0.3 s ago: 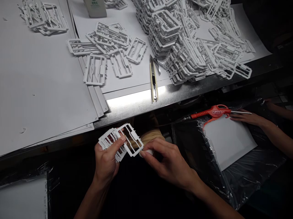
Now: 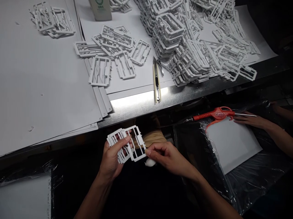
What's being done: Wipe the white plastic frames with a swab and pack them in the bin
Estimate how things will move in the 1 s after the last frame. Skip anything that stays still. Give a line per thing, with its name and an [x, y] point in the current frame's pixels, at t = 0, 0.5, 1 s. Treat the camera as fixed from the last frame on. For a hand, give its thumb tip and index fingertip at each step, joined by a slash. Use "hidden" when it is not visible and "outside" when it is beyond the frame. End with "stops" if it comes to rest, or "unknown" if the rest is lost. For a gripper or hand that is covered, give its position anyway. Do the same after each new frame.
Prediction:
left hand: [129, 136]/[129, 131] [123, 133]/[128, 130] [125, 133]/[129, 131]

